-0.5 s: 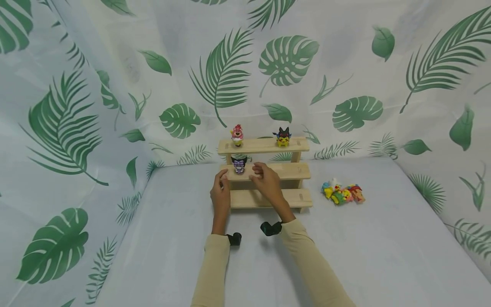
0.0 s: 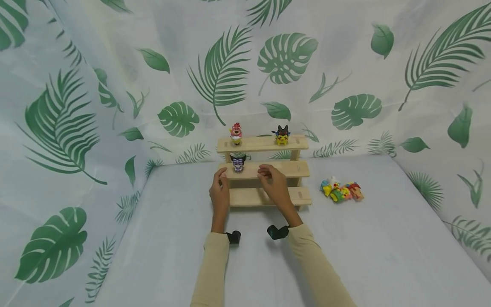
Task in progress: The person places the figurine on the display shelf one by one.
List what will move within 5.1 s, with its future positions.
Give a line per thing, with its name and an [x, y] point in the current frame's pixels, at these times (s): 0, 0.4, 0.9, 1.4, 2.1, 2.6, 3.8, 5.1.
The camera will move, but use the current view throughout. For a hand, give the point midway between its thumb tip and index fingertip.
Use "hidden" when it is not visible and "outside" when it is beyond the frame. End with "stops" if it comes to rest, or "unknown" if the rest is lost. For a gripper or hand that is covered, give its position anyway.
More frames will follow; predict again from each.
pink and green figurine: [340, 194] [340, 194] [340, 194] [345, 196] [345, 192] [342, 194] [312, 166] [282, 163]
right hand: [267, 170] [291, 174] [333, 185] [352, 194] [350, 190] [346, 192] [315, 165] [287, 163]

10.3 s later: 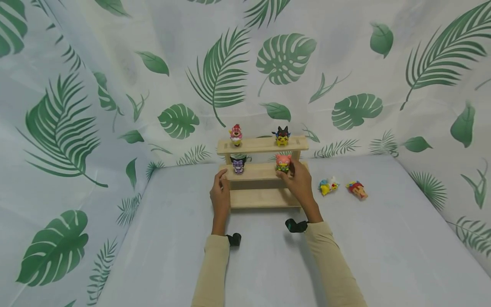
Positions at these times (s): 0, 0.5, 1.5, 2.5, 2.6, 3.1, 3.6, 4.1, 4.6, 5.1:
white-hooded yellow figurine: [329, 185] [329, 185] [329, 185] [329, 185] [329, 185] [329, 185] [326, 186] [331, 185] [339, 187] [324, 188]
right hand: [291, 165] [291, 165] [291, 165] [338, 182] [337, 183] [337, 183] [336, 187] [340, 183] [346, 181] [329, 184]

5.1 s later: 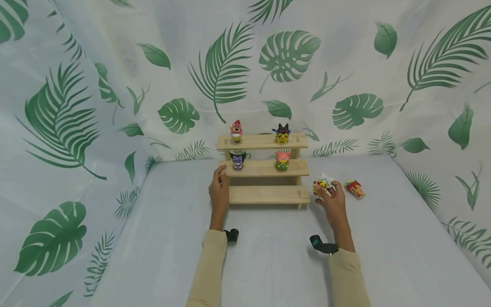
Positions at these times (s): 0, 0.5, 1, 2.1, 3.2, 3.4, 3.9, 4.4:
white-hooded yellow figurine: [323, 186] [301, 188] [270, 189] [241, 187] [239, 188] stops
right hand: [327, 182] [306, 187] [276, 192] [248, 188] stops

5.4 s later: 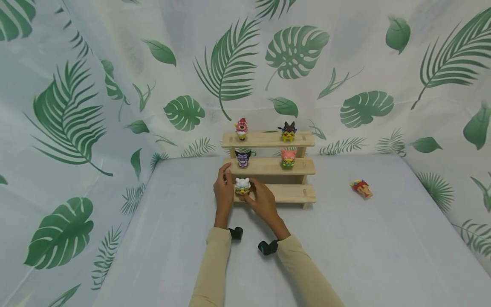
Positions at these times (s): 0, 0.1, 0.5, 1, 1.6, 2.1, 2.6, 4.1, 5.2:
red and orange alien figurine: [361, 189] [361, 189] [361, 189] [361, 189] [361, 187] [360, 190] [363, 190] [336, 190] [316, 186]
right hand: [252, 188] [254, 189] [281, 190] [366, 199] [370, 185] [367, 188] [368, 185] [342, 184] [318, 186]

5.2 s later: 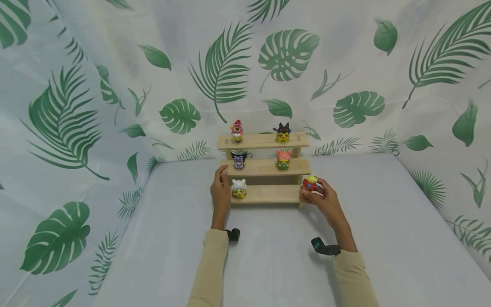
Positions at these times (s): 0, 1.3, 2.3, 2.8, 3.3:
red and orange alien figurine: [311, 185] [287, 187] stops
right hand: [313, 185] [292, 189] stops

